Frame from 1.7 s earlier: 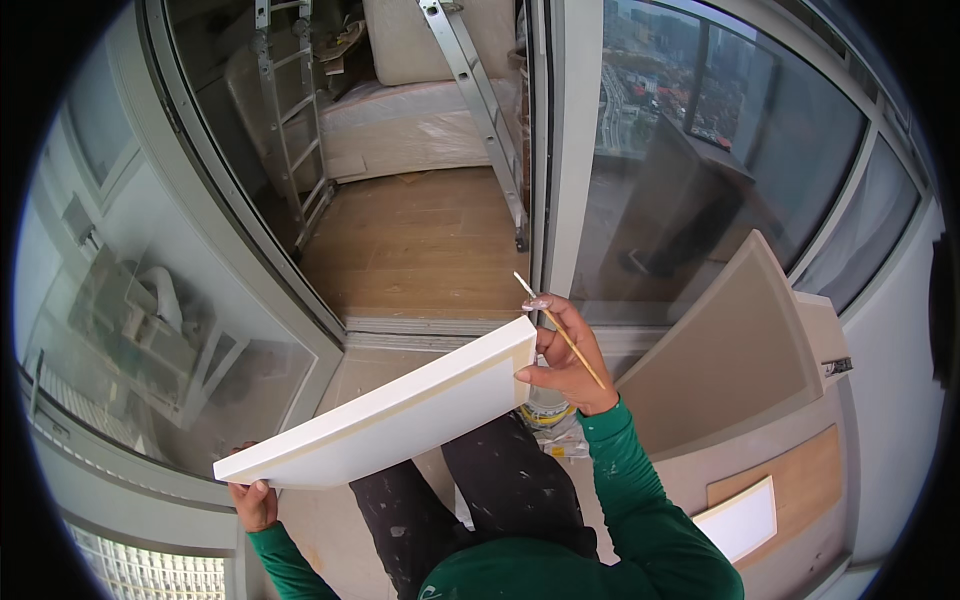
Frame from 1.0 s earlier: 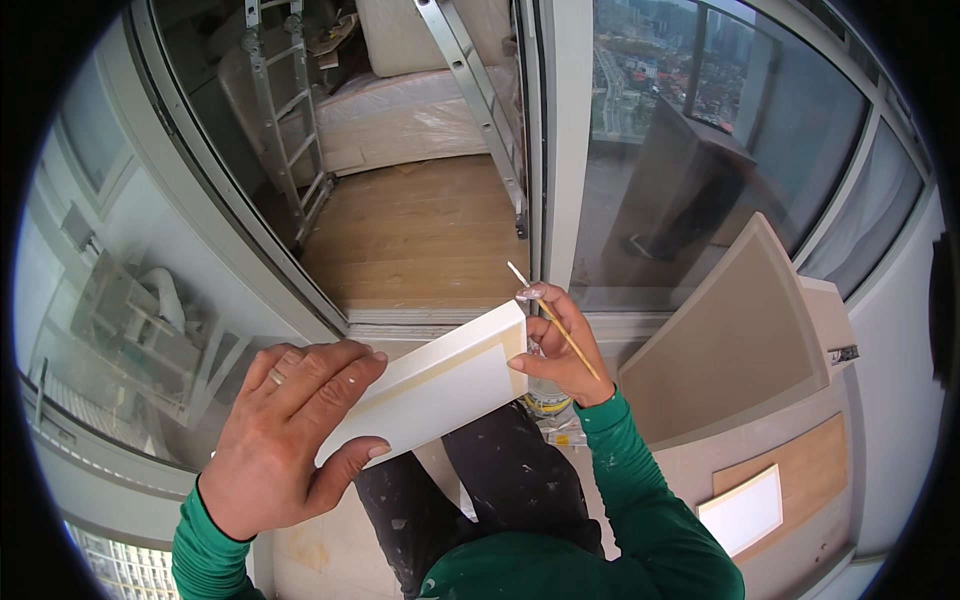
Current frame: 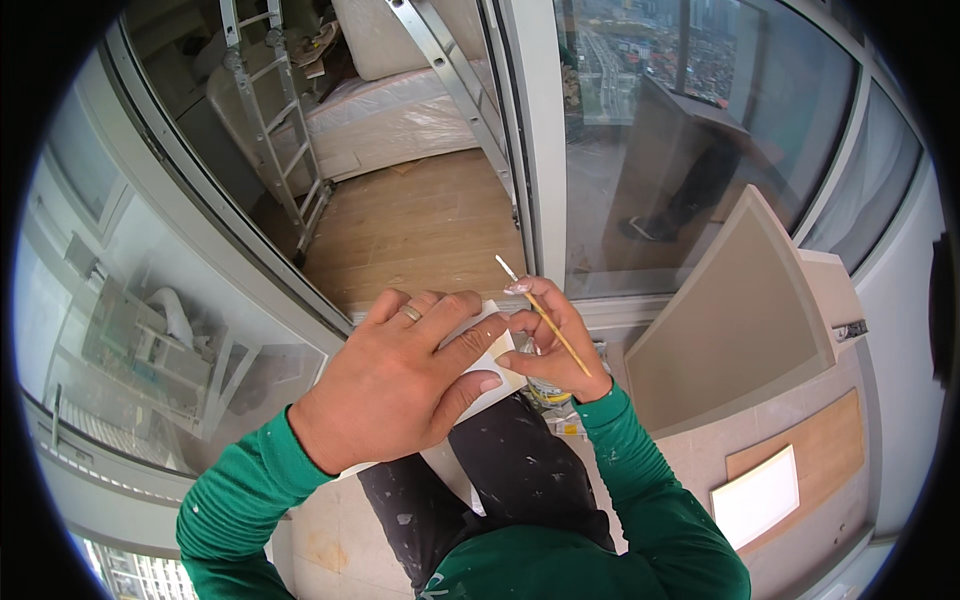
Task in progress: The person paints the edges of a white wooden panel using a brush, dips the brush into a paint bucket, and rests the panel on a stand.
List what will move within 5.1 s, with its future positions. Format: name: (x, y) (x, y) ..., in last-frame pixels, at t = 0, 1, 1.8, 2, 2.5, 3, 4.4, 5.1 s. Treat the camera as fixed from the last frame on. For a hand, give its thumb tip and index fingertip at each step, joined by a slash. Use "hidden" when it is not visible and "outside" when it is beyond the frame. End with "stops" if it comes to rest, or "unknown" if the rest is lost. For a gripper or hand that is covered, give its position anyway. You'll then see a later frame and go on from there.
white wooden panel with taped edges: (473, 382) (396, 410) (402, 401) (404, 399) (421, 399) (433, 382) (422, 379) (428, 388)
thin wooden paintbrush: (545, 316) (547, 318) (546, 316) (544, 315) (602, 302) (556, 357) hidden (586, 379)
left hand: (482, 376)/(497, 319) (493, 307)/(484, 303) (479, 306)/(487, 290) (459, 315)/(468, 293) (461, 313)/(468, 292) (468, 308)/(475, 283) stops
right hand: (501, 365)/(510, 285) (503, 365)/(512, 287) (502, 361)/(511, 287) (500, 358)/(510, 286) (586, 299)/(574, 285) (556, 356)/(559, 357) (563, 358)/(562, 356) (603, 377)/(596, 374)

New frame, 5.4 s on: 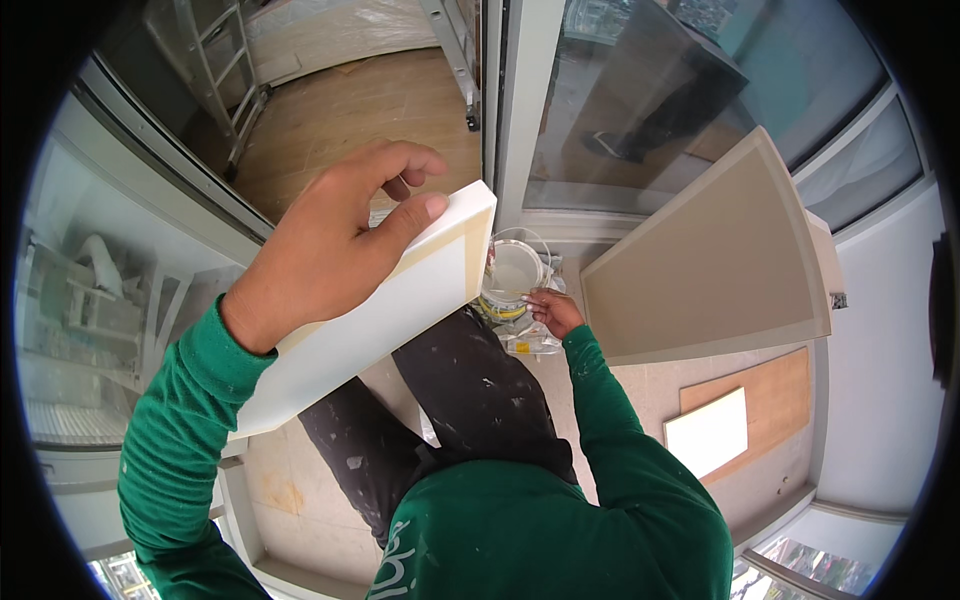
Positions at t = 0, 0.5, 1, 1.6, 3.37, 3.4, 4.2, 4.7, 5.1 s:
right hand: (536, 292)/(532, 290) (525, 282)/(526, 287) (532, 279)/(528, 283) (534, 288)/(542, 289) (517, 186)/(505, 183) (516, 185)/(503, 182) (513, 188)/(504, 185) (528, 201)/(515, 186) (524, 209)/(513, 193)

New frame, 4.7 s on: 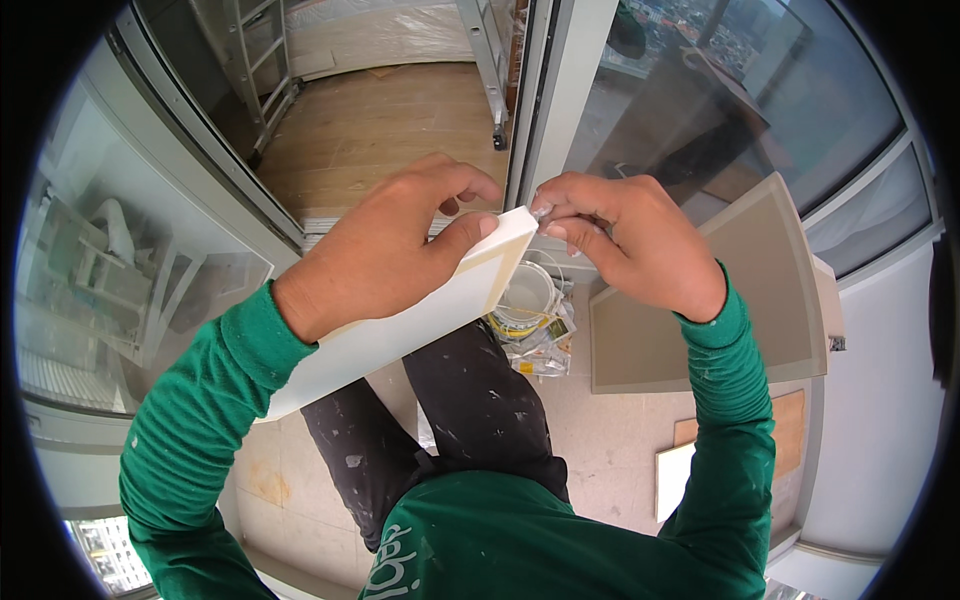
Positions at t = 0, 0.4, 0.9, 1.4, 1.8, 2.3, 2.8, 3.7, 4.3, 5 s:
thin wooden paintbrush: (521, 310) (521, 310) (521, 310) (521, 310) (521, 310) (521, 310) (530, 320) (599, 254) (627, 241) (679, 205)
right hand: (557, 224)/(546, 208) (552, 230)/(544, 214) (548, 226)/(541, 211) (551, 223)/(548, 209) (565, 214)/(570, 206) (526, 351)/(518, 348) (545, 316)/(546, 321) (610, 272)/(613, 266) (649, 243)/(641, 242) (645, 214)/(643, 189)

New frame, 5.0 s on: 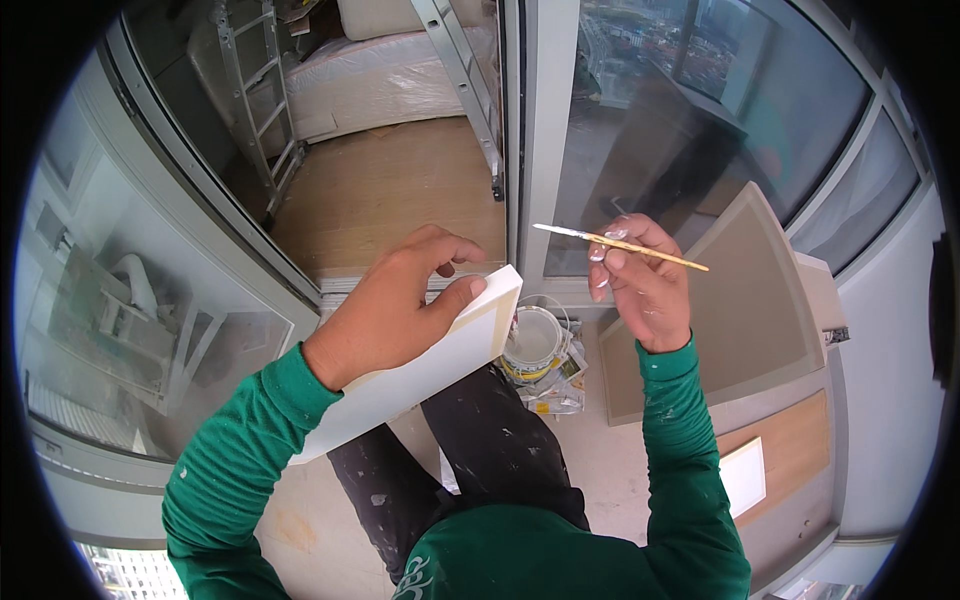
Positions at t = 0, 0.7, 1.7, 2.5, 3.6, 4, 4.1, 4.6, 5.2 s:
white wooden panel with taped edges: (408, 372) (441, 367) (443, 362) hidden (440, 364) (438, 365) (438, 366) (439, 366) (445, 360)
thin wooden paintbrush: (621, 246) (686, 229) (660, 217) (660, 215) (669, 220) (663, 217) (670, 218) (673, 221) (672, 229)
right hand: (615, 252)/(611, 230) (576, 275)/(580, 260) (562, 270)/(557, 261) (565, 270)/(557, 261) (568, 279)/(563, 271) (565, 275)/(561, 265) (568, 279)/(561, 271) (570, 281)/(563, 272) (573, 271)/(572, 261)

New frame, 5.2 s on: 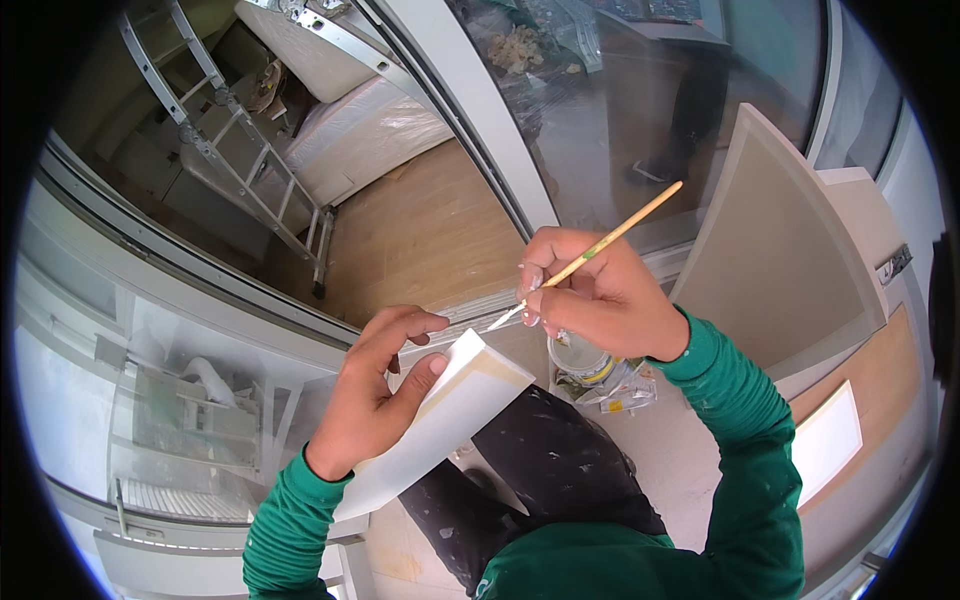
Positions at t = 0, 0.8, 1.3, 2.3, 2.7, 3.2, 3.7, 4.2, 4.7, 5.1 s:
white wooden panel with taped edges: (435, 423) (436, 420) (431, 420) (453, 426) (449, 427) (427, 443) (428, 440) stops
thin wooden paintbrush: (586, 256) (580, 271) (571, 259) (549, 347) (549, 359) (563, 349) (560, 340) (564, 338) (566, 338) (573, 339)
left hand: (442, 365)/(445, 328) (445, 365)/(445, 327) (444, 362)/(445, 324) (402, 405)/(392, 349) (398, 409)/(386, 351) (397, 422)/(383, 361) unknown
right hand: (537, 308)/(530, 299) (529, 320)/(521, 314) (523, 298)/(520, 293) (500, 369)/(480, 338) (496, 382)/(476, 353) (513, 371)/(495, 366) (505, 366)/(491, 361) (513, 361)/(497, 358) (511, 365)/(497, 363) (519, 367)/(503, 367)

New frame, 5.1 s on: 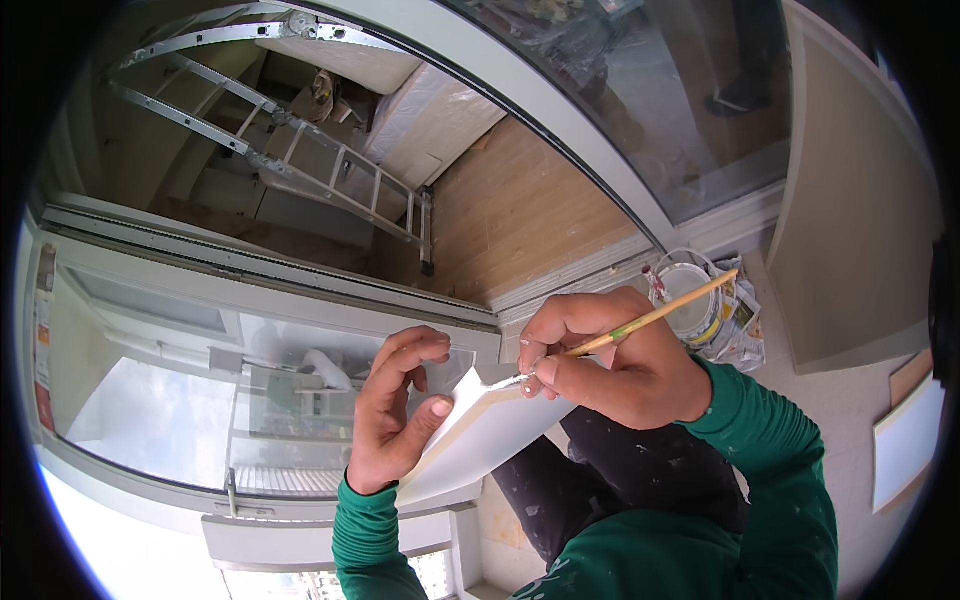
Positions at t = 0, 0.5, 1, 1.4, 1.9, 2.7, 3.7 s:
white wooden panel with taped edges: (480, 429) (479, 421) (491, 414) (477, 427) (486, 406) (363, 455) (336, 503)
thin wooden paintbrush: (618, 331) (587, 343) (604, 291) (603, 251) (603, 222) (492, 280) (551, 341)
left hand: (456, 406)/(444, 347) (472, 378)/(457, 326) (323, 427)/(304, 372) (422, 504)/(405, 470) (436, 485)/(427, 466) (314, 523)/(304, 509) (299, 514)/(289, 501)
right hand: (551, 368)/(538, 366) (545, 393)/(529, 320) (571, 344)/(553, 260) (588, 305)/(566, 220) (592, 275)/(570, 196) (478, 340)/(460, 251) (532, 363)/(511, 324)

